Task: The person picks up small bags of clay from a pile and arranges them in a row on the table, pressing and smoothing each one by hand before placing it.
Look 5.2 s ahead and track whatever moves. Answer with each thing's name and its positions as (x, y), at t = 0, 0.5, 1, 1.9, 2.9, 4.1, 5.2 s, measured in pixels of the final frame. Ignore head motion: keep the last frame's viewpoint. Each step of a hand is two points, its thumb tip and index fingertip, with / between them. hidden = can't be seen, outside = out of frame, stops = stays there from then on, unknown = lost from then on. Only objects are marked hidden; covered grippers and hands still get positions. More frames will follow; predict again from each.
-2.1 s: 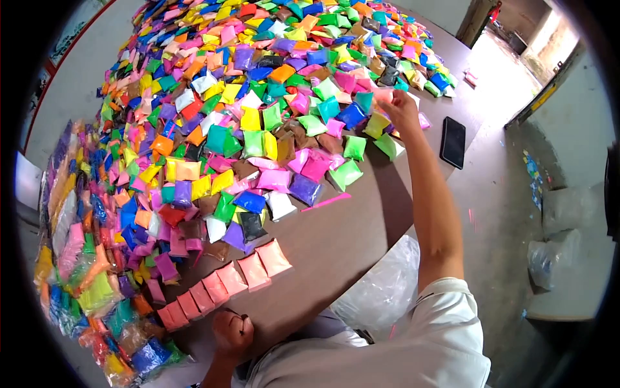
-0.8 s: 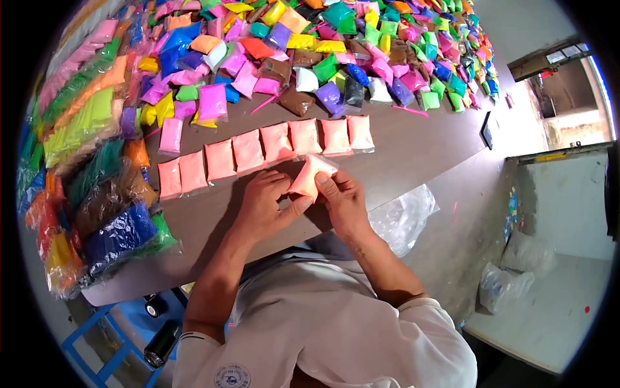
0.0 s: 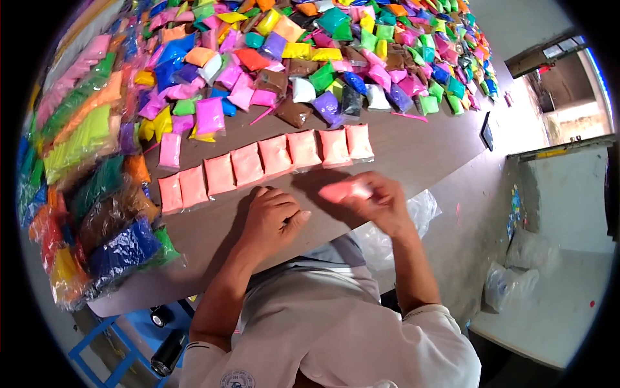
salmon pink clay bag: (344, 191) (384, 142) (380, 137) stops
salmon pink clay bag: hidden hidden hidden hidden (451, 69) (296, 205) (298, 198)
left hand: (310, 218)/(296, 215) (310, 215)/(295, 217) (312, 217)/(295, 218) (310, 213)/(297, 218) (309, 206)/(297, 214) (305, 213)/(295, 209) (310, 217)/(303, 202)
right hand: (348, 200)/(348, 185) (390, 155)/(391, 144) (387, 147)/(389, 135) (438, 79)/(439, 74) (460, 75)/(455, 75) (307, 207)/(298, 204) (297, 200)/(292, 196)

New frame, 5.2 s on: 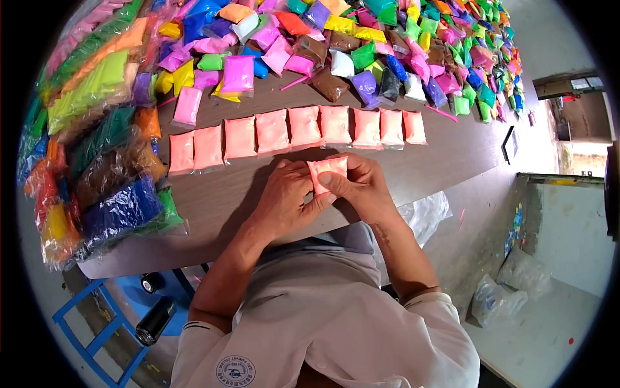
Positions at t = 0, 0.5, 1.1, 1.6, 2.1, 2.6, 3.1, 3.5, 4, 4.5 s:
salmon pink clay bag: (327, 175) (329, 169) (330, 168) (444, 137) (430, 130) (430, 126) (433, 132) stops
left hand: (335, 198)/(329, 180) (338, 195)/(327, 182) (334, 194)/(324, 189) (331, 194)/(317, 195) (332, 194)/(318, 195) (330, 195)/(314, 197) (330, 198)/(313, 200) (330, 200)/(313, 199) (325, 196)/(324, 176) (326, 199)/(323, 173)
right hand: (326, 176)/(320, 172) (319, 172)/(316, 160) (336, 177)/(333, 180) (454, 138)/(453, 146) (433, 128)/(442, 118) (396, 132)/(407, 120) (365, 130)/(374, 115) (306, 133)/(307, 114) (243, 154)/(234, 136) (198, 166)/(180, 146)

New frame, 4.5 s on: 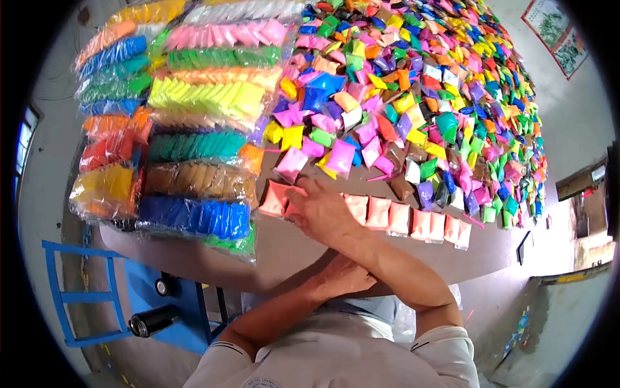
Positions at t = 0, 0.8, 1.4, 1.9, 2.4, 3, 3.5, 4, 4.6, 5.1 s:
salmon pink clay bag: hidden hidden hidden hidden hidden hidden hidden hidden (332, 52) (410, 209)
salmon pink clay bag: (295, 197) (294, 203) (300, 211) stops
left hand: (381, 270)/(383, 251) (380, 283)/(389, 267) (387, 274)/(375, 273) (386, 276)/(375, 274) (382, 279)/(375, 275) (384, 275)/(373, 274) (380, 277)/(373, 276) (379, 278)/(373, 276) (379, 278)/(373, 278) (390, 269)/(375, 266)
right hand: (295, 215)/(288, 194) (295, 217)/(290, 201) (303, 143)/(304, 118) (396, 87)/(397, 68) (315, 73)/(318, 63) (313, 84)/(321, 69) (405, 73)/(404, 64) (311, 60)/(310, 54) (334, 45)/(334, 52) (427, 209)/(426, 210)

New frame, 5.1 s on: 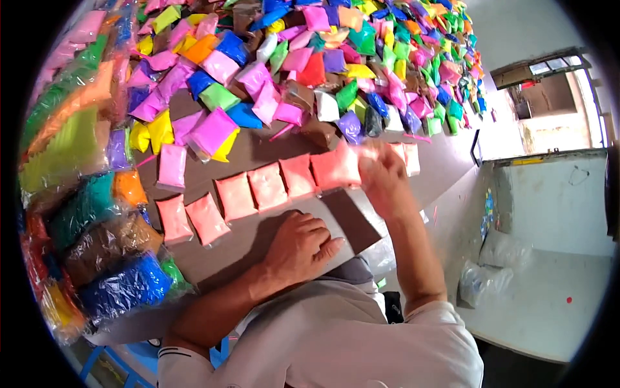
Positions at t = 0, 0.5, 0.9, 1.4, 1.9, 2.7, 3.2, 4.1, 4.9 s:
salmon pink clay bag: (338, 166) (349, 233) (346, 233) (346, 234) (347, 231) (347, 236) (346, 232) (353, 241) (430, 160)
left hand: (339, 243)/(320, 244) (345, 243)/(331, 239) (343, 245)/(330, 239) (344, 246)/(332, 241) (341, 244)/(330, 239) (344, 249)/(331, 243) (340, 258)/(329, 250) (341, 249)/(327, 243) (337, 248)/(327, 248)
right hand: (362, 161)/(361, 158) (350, 234)/(341, 226) (346, 231)/(341, 228) (346, 227)/(337, 225) (349, 235)/(340, 228) (345, 236)/(337, 232) (350, 228)/(339, 221) (356, 251)/(347, 248) (429, 158)/(432, 155)

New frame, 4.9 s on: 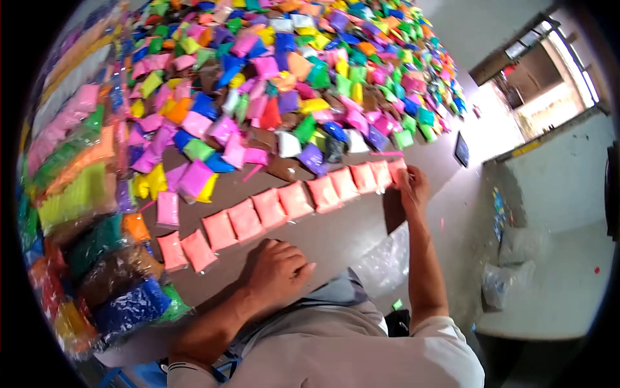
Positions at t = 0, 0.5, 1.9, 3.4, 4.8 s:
right hand: (402, 171)/(406, 167) (334, 140)/(349, 112) (236, 42)/(270, 34) (151, 73)/(160, 61) (334, 47)/(334, 46)

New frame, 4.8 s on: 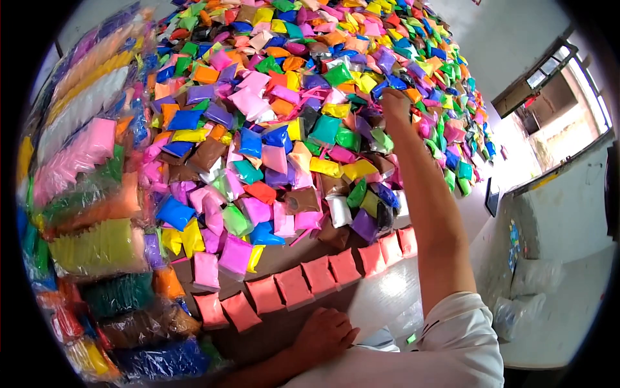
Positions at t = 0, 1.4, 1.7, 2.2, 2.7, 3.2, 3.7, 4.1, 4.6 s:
salmon pink clay bag: hidden hidden (372, 63) (378, 74) (380, 296) (365, 312) (369, 320) (358, 320) (363, 318)
left hand: (356, 332)/(345, 333) (354, 333)/(344, 333) (355, 332)/(343, 334) (354, 335)/(341, 336) (358, 328)/(349, 327) (357, 328)/(353, 321) (363, 334)/(351, 328) stops
right hand: (383, 92)/(381, 90) (368, 88)/(373, 75) (364, 75)/(376, 59) (392, 71)/(392, 83) (395, 282)/(398, 301) (378, 311)/(375, 317) (373, 328)/(371, 319) (360, 329)/(353, 326) (361, 323)/(360, 328)

